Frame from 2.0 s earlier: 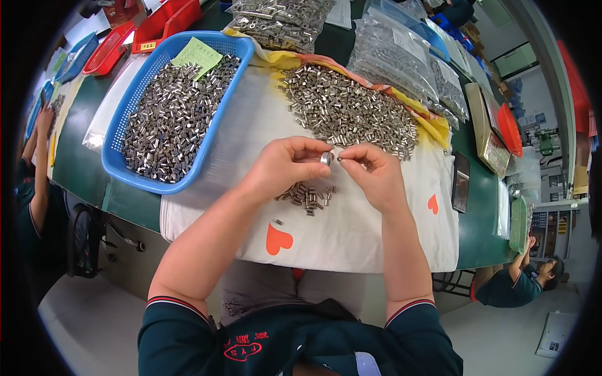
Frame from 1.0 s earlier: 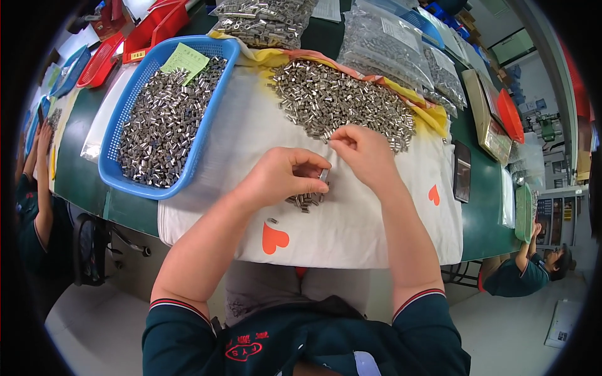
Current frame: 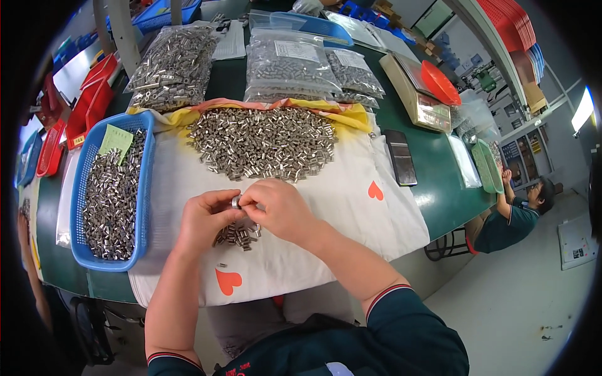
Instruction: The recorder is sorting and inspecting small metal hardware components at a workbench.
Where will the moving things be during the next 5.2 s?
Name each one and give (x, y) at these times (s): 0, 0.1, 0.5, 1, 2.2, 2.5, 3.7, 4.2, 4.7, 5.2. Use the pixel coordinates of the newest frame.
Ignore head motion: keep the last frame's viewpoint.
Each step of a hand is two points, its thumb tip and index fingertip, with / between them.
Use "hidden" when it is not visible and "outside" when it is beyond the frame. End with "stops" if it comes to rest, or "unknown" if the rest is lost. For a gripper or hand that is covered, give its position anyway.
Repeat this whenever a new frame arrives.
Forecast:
silver ring gauge: (235, 202) (236, 203) (254, 212) (243, 201) (241, 196) (241, 195) (241, 202) (257, 221) (240, 197) (243, 201)
small metal sleeve: hidden hidden (256, 177) hidden (243, 198) (243, 196) hidden hidden hidden hidden
small metal sleeve: hidden hidden hidden hidden hidden hidden hidden (259, 176) (255, 186) (245, 202)
left hand: (239, 212)/(237, 193) (239, 213)/(238, 192) (254, 223)/(253, 203) (245, 214)/(244, 194) (243, 206)/(240, 188) (243, 205)/(239, 188) (244, 213)/(242, 192) (258, 234)/(256, 215) (243, 206)/(239, 187) (246, 211)/(242, 193)
right hand: (247, 205)/(247, 199) (250, 207)/(249, 201) (262, 180)/(261, 174) (248, 181)/(249, 181) (250, 201)/(250, 197) (250, 201)/(250, 197) (252, 202)/(253, 198) (264, 177)/(265, 174) (261, 187)/(262, 185) (254, 202)/(252, 197)

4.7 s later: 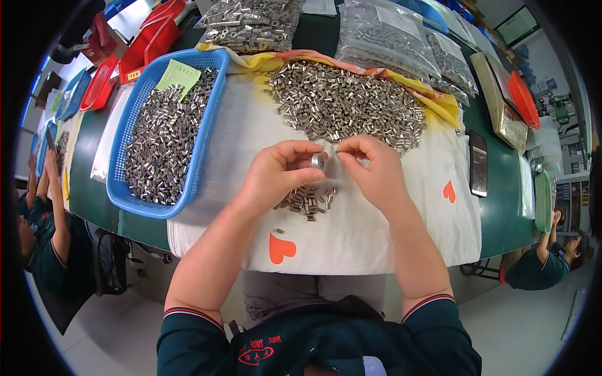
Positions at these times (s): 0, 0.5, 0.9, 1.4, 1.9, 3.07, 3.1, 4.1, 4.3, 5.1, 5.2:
silver ring gauge: (318, 161) (319, 166) (332, 189) (318, 160) (321, 162) (325, 177) (322, 177) (318, 182) (320, 183) (315, 174) (321, 167)
small metal sleeve: (337, 152) (324, 167) hidden hidden hidden hidden hidden hidden hidden hidden hidden
small metal sleeve: hidden hidden (337, 141) (332, 156) (326, 165) hidden hidden hidden hidden hidden hidden
small metal sleeve: hidden hidden hidden hidden hidden (333, 153) (333, 153) (333, 153) (333, 153) (346, 148) (350, 156)
left hand: (320, 172)/(319, 149) (322, 177)/(321, 156) (328, 204)/(333, 182) (320, 172)/(322, 150) (322, 174)/(323, 152) (321, 190)/(326, 169) (320, 189)/(324, 169) (316, 194)/(321, 174) (314, 194)/(322, 174) (316, 186)/(322, 166) (317, 177)/(323, 156)
right hand: (344, 156)/(345, 154) (334, 171)/(334, 165) (344, 147)/(343, 140) (342, 161)/(341, 156) (333, 171)/(334, 165) (468, 152)/(489, 144) (466, 154)/(489, 146) (416, 141)/(425, 123) (332, 157)/(330, 148) (339, 153)/(340, 149) (343, 161)/(342, 156)

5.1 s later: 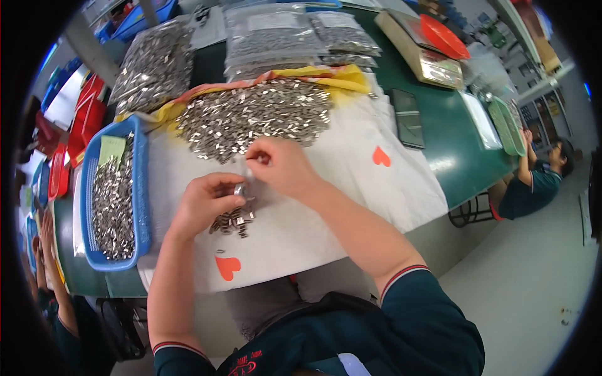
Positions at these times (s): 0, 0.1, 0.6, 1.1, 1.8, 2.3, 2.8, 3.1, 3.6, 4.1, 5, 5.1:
silver ring gauge: (241, 190) (243, 182) (246, 178) (264, 198) (249, 179) (251, 177) (260, 193) (248, 177) (251, 180) (262, 201) (249, 178) (252, 177)
small metal sleeve: (247, 159) (249, 165) (233, 178) hidden hidden hidden hidden hidden hidden hidden hidden hidden
small metal sleeve: hidden hidden hidden (275, 152) (255, 174) (250, 178) hidden hidden hidden hidden hidden hidden
small metal sleeve: hidden hidden hidden hidden hidden hidden (260, 158) (255, 174) (252, 180) hidden hidden hidden
small metal sleeve: hidden hidden hidden hidden hidden hidden hidden hidden hidden (273, 147) (252, 179) hidden
left hand: (244, 200)/(246, 180) (242, 192)/(243, 172) (247, 189)/(247, 169) (262, 212)/(261, 189) (251, 190)/(252, 170) (253, 189)/(251, 170) (261, 209)/(262, 187) (250, 189)/(250, 169) (253, 190)/(252, 173) (260, 220)/(263, 196) (248, 190)/(249, 169) (252, 188)/(251, 169)
right hand: (254, 164)/(254, 160) (257, 170)/(256, 165) (253, 180)/(252, 176) (278, 155)/(275, 148) (263, 174)/(261, 169) (257, 180)/(254, 175) (269, 158)/(267, 153) (263, 178)/(260, 173) (261, 185)/(260, 178) (272, 153)/(276, 151) (260, 181)/(258, 177) (261, 179)/(257, 175)

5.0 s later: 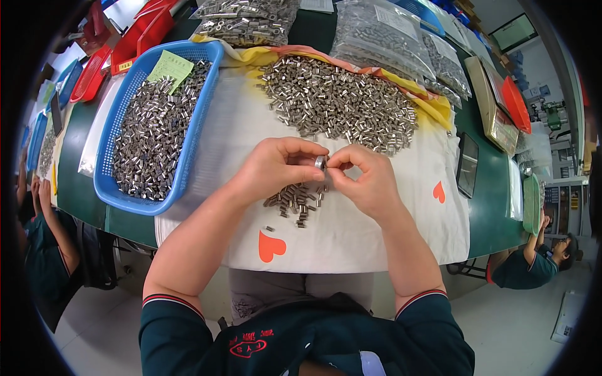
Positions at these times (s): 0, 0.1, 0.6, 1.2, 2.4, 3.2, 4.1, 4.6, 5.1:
silver ring gauge: (321, 163) (324, 163) (325, 179) (323, 163) (326, 157) (318, 179) (313, 161) (314, 179) (321, 170)
small metal sleeve: hidden hidden (355, 149) (328, 164) hidden hidden hidden hidden hidden
left hand: (318, 175)/(323, 154) (321, 174)/(323, 154) (324, 194)/(328, 172) (322, 176)/(326, 154) (322, 171)/(326, 149) (316, 188)/(321, 167) (312, 170)/(317, 151) (315, 188)/(321, 167) (320, 182)/(325, 163)
right hand: (334, 171)/(334, 166) (334, 169)/(334, 164) (358, 156)/(361, 150) (336, 172)/(337, 165) (336, 167)/(336, 160) (352, 157)/(355, 156) (325, 170)/(325, 162) (334, 169)/(336, 163) (338, 143)/(339, 142)

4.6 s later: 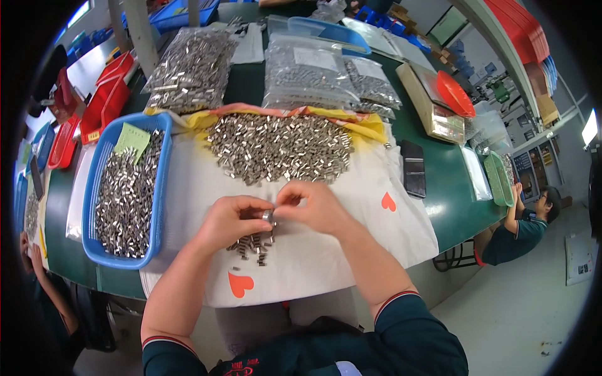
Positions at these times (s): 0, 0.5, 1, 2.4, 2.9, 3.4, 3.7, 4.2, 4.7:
silver ring gauge: (268, 217) (272, 208) (269, 197) (280, 237) (280, 238) (280, 239) (283, 243) (265, 201) (268, 200)
left hand: (270, 225)/(272, 206) (272, 219)/(275, 201) (268, 208)/(270, 189) (277, 250)/(280, 231) unknown
right hand: (283, 206)/(284, 200) (284, 182)/(285, 180) (281, 202)/(279, 196) (232, 154)/(230, 141) (292, 149)/(292, 140) (297, 157)/(295, 152) (291, 184)/(291, 178) (293, 183)/(292, 181) (278, 207)/(276, 202)

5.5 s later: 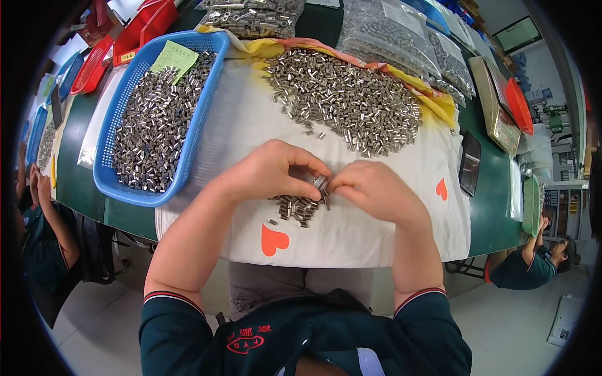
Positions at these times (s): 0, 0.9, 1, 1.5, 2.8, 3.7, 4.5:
silver ring gauge: (320, 182) (323, 156) (323, 153) (325, 181) (326, 171) (316, 158) (326, 186)
left hand: (318, 199)/(325, 176) (322, 167)/(326, 149) (323, 166)/(326, 148) (323, 197)/(329, 175) (325, 185)/(329, 163) (316, 171)/(319, 152) (320, 202)/(327, 181)
right hand: (342, 185)/(338, 184) (336, 164)/(336, 158) (336, 163)/(336, 157) (345, 159)/(342, 152) (343, 160)/(342, 152) (328, 167)/(329, 163) (311, 127)/(312, 121)

